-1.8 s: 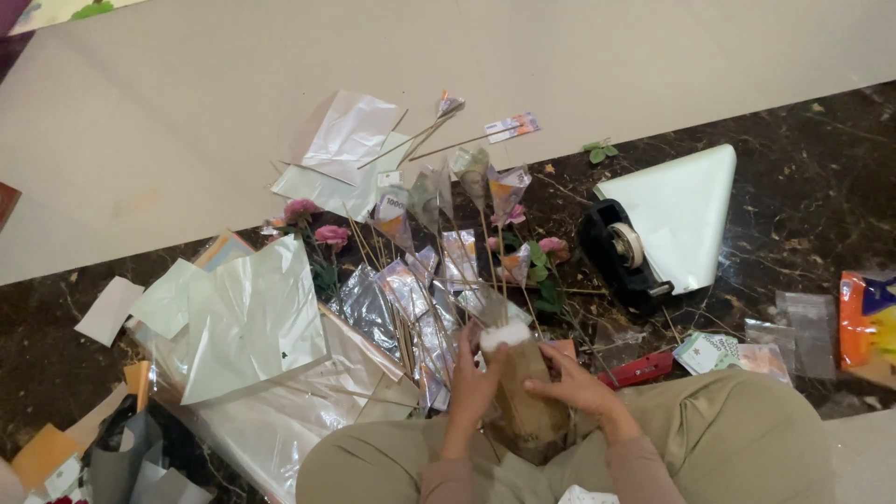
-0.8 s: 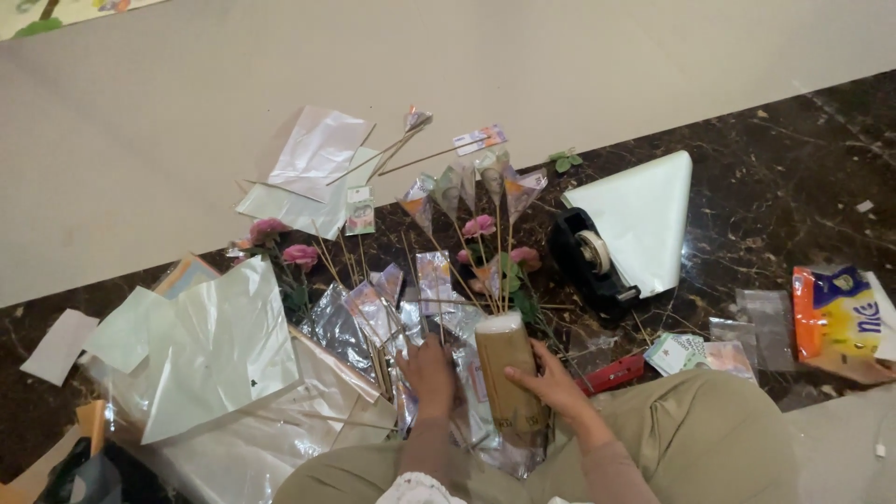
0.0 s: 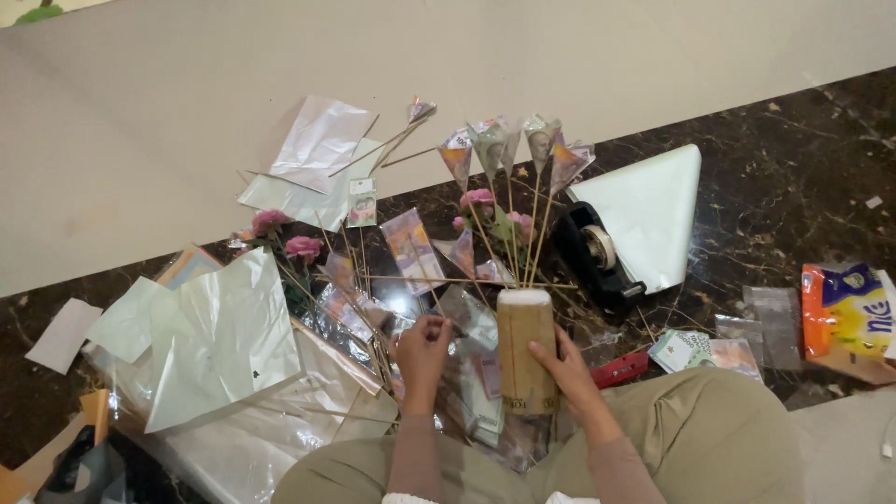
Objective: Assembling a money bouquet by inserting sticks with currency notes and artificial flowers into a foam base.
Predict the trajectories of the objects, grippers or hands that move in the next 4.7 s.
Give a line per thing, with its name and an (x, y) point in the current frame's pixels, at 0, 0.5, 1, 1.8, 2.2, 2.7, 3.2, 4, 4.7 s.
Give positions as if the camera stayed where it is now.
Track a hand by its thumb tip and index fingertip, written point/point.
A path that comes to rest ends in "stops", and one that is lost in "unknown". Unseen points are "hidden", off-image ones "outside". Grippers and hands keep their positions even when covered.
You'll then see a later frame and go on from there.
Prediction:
cardboard-wrapped foam bouquet base with money cones: (528, 351) (540, 343) (536, 343) (532, 344) (531, 345) (532, 340) (531, 341) (526, 343) (510, 346)
flat purple banknote on a stick: (412, 252) (352, 235) (445, 257) (467, 268) stops
flat purple banknote on a stick: hidden hidden hidden (465, 394) (465, 394) (465, 394) (443, 376) (447, 380) (382, 446)
left hand: (448, 322)/(444, 326) (423, 304)/(416, 303) (468, 323)/(460, 326) (441, 334)/(442, 322) (404, 354)/(386, 337) (446, 372)/(438, 366) (430, 355)/(424, 358) (444, 358)/(427, 353) (384, 434)/(384, 408)
right hand: (534, 348)/(542, 322) (553, 329)/(555, 322) (548, 326)/(558, 322) (542, 327)/(548, 318) (542, 327)/(547, 317) (541, 324)/(548, 317) (542, 325)/(546, 315) (534, 334)/(541, 316) (513, 356)/(529, 315)

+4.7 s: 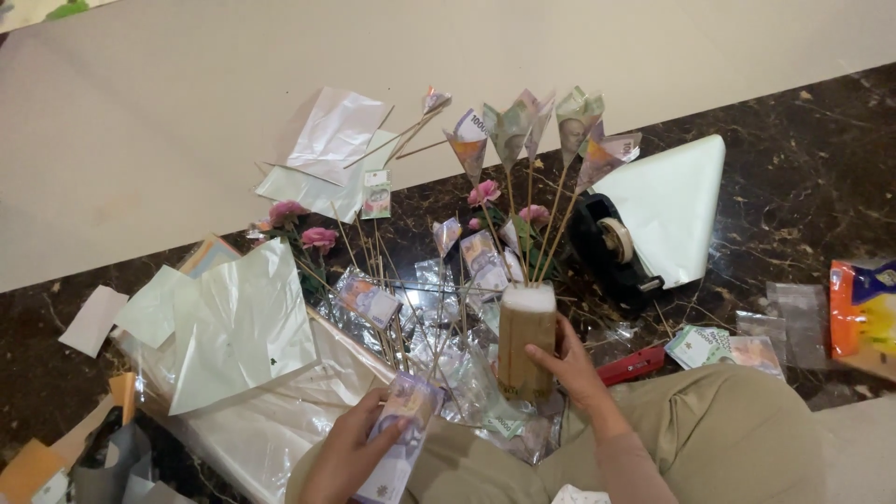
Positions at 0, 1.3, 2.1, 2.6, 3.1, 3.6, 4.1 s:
cardboard-wrapped foam bouquet base with money cones: (526, 343) (526, 410) (502, 365) (520, 367) stops
flat purple banknote on a stick: (399, 437) (580, 157) (609, 172) (763, 229) (763, 233) (721, 221) (709, 208)
left hand: (401, 426)/(401, 401) (526, 416)/(508, 360) (507, 381)/(476, 333) (530, 387)/(498, 327) (524, 389)/(499, 329) stops
right hand: (530, 353)/(546, 313) (561, 319)/(550, 287) (631, 293)/(628, 278) (599, 304)/(596, 297) (587, 307)/(586, 299) (572, 305)/(564, 300) (569, 303)/(562, 300)

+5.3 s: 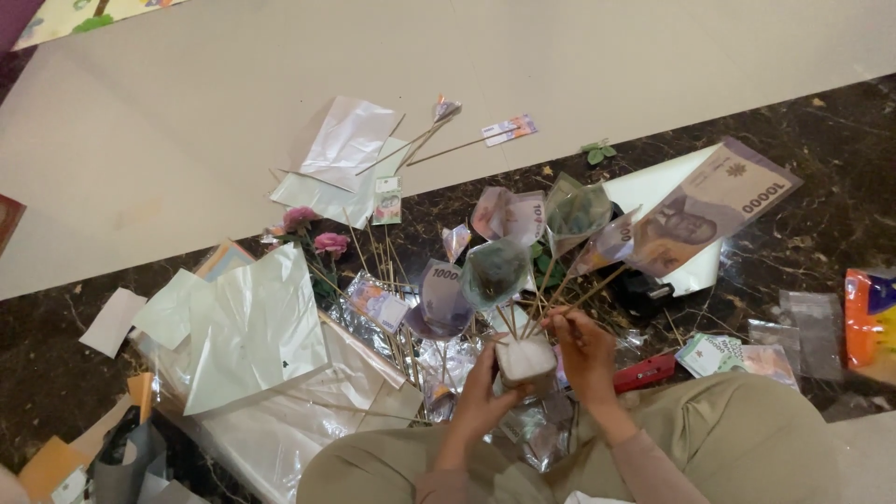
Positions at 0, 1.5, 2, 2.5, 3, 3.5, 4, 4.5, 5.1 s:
flat purple banknote on a stick: (711, 209) (636, 262) (634, 255) (631, 255) (633, 259) (711, 255) (792, 257) (767, 253) (689, 247)
left hand: (531, 394)/(507, 338) (527, 391)/(500, 332) (527, 392)/(503, 332) (525, 391)/(499, 332) (530, 393)/(502, 332) (539, 395)/(520, 336) (541, 396)/(522, 341) (541, 394)/(525, 347) (540, 393)/(526, 335)
right hand: (554, 321)/(547, 317) (551, 321)/(549, 317) (557, 321)/(546, 311) (554, 319)/(544, 316) (558, 319)/(549, 326) (596, 317)/(586, 312) (642, 308)/(633, 303) (616, 314)/(610, 305) (592, 311)/(583, 307)

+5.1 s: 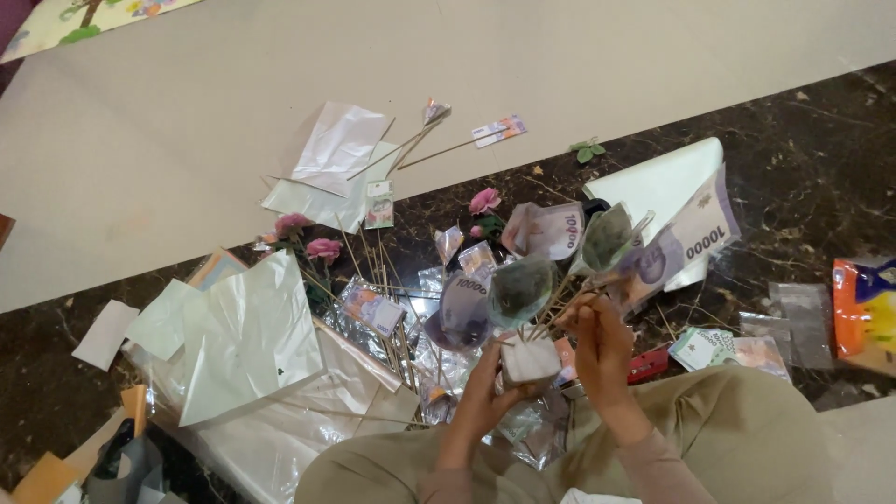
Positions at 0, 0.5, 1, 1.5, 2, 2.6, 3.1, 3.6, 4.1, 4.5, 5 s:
flat purple banknote on a stick: (676, 245) (668, 256) (658, 250) (681, 248) (707, 256) (692, 263) (689, 270) (653, 244) (658, 256) (678, 239) (649, 222)
left hand: (534, 394)/(518, 336) (525, 392)/(513, 331) (528, 389)/(512, 333) (530, 390)/(514, 336) (532, 392)/(513, 334) (532, 393)/(515, 336) (535, 392)/(517, 335) (538, 366)/(513, 320) (533, 338)/(527, 330) stops
right hand: (583, 311)/(574, 307) (575, 313)/(566, 314) (577, 319)/(588, 303) (608, 299)/(608, 284) (627, 300)/(636, 301) (598, 302)/(609, 282) (595, 306)/(610, 295) (573, 313)/(573, 299) (561, 323)/(567, 320) (571, 315)/(568, 308) (562, 308)/(560, 302)

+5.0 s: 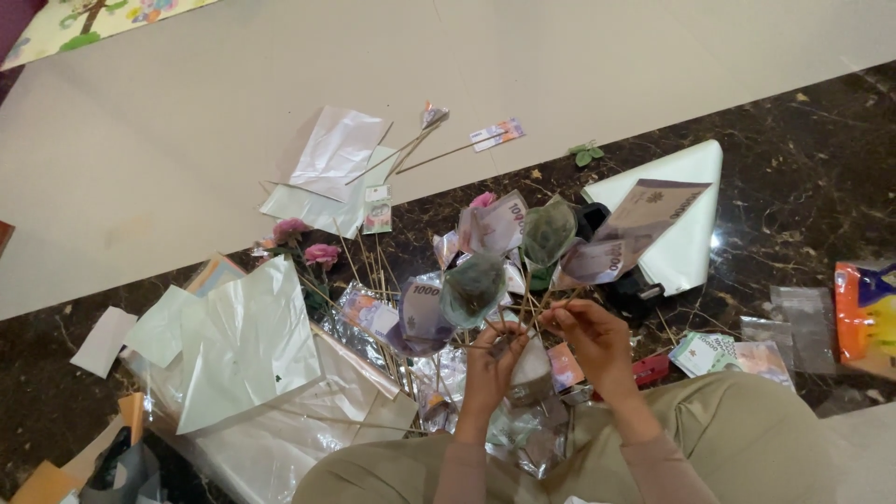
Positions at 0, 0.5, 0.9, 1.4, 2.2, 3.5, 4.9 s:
cardboard-wrapped foam bouquet base with money cones: (529, 374) (529, 374) (529, 374) (529, 374) (531, 369) (532, 385) (549, 376)
flat purple banknote on a stick: (647, 227) (603, 224) (600, 245) (595, 261) (611, 248) (557, 223) (557, 232)
left hand: (529, 337)/(524, 332) (530, 336)/(526, 332) (527, 339)/(526, 331) (527, 341)/(525, 331) (541, 394)/(501, 333) (485, 356)/(481, 337) (408, 335)/(390, 323)
right hand: (561, 313)/(559, 307) (542, 314)/(538, 315) (540, 327)/(544, 333) (537, 334)/(540, 339) (548, 331)/(545, 325) (534, 368)/(539, 332) (536, 345)/(564, 332)

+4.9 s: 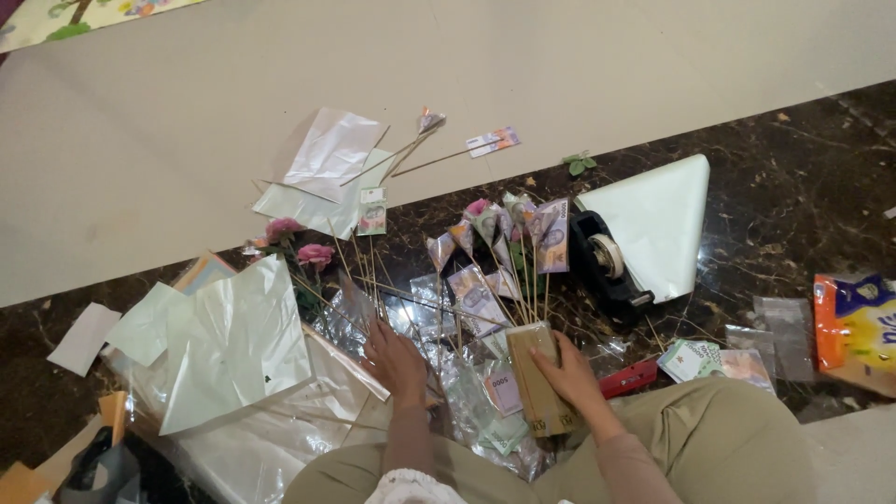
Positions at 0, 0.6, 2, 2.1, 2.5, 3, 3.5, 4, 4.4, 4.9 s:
cardboard-wrapped foam bouquet base with money cones: (540, 378) (538, 379) (534, 360) stops
purple banknote in a clear sleeve: (358, 305) (430, 329) (492, 353) (488, 358) (492, 379) (486, 410) (481, 411) (482, 412) (484, 375) (486, 349)
left hand: (400, 335)/(383, 323) (404, 343)/(386, 318) (462, 361)/(458, 340) (467, 361)/(462, 351) (468, 364)/(475, 351) (487, 377)/(488, 384) (483, 381)/(480, 393) (487, 386)/(478, 390) (467, 353)/(462, 348) (479, 360)/(485, 357)
right hand: (528, 347)/(556, 335) (536, 346)/(552, 321) (523, 376)/(520, 361) (515, 384)/(514, 366) (517, 371)/(520, 334) (508, 388)/(496, 374) (504, 399)/(501, 393) (501, 418)/(504, 415) (517, 375)/(515, 370) (504, 394)/(502, 394)

